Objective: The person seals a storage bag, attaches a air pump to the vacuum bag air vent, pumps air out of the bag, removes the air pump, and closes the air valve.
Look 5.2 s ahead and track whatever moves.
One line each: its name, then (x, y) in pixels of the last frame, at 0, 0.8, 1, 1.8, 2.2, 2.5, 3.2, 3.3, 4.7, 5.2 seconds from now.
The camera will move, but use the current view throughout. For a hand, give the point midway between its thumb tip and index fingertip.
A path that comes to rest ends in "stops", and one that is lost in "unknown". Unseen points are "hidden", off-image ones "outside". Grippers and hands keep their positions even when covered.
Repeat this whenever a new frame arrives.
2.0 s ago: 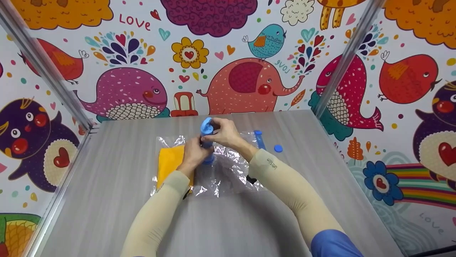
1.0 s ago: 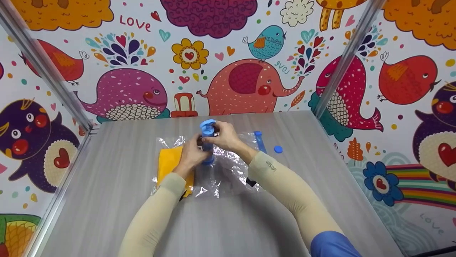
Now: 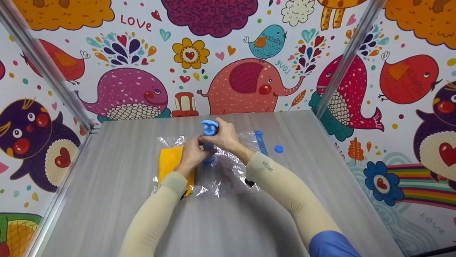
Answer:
left hand: (210, 147) (210, 147) (211, 148) (196, 161) (195, 165) stops

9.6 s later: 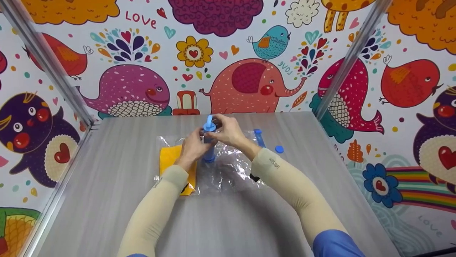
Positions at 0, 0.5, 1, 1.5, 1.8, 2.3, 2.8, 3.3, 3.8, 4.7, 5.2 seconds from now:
right hand: (207, 130) (207, 124) (205, 125) (206, 126) (206, 126) (207, 120) (207, 105) (206, 94) (208, 87) (206, 89) (206, 96)

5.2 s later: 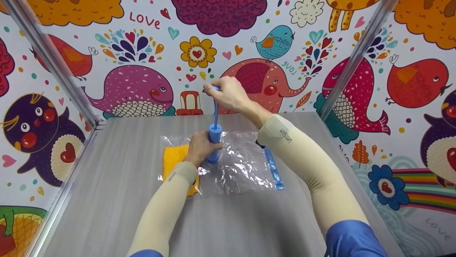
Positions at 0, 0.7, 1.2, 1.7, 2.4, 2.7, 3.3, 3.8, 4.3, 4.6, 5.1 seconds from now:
right hand: (210, 96) (210, 109) (211, 119) (209, 127) (208, 128) (209, 125) (213, 108) (213, 96) (212, 90) stops

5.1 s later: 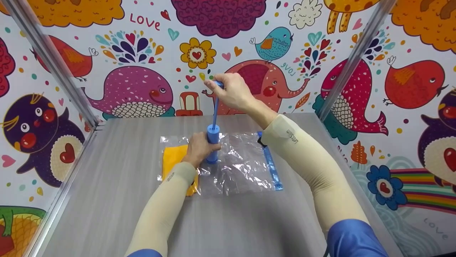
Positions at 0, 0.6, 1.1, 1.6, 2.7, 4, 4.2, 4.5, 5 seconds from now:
right hand: (211, 92) (209, 95) (210, 108) (210, 124) (209, 126) (210, 92) stops

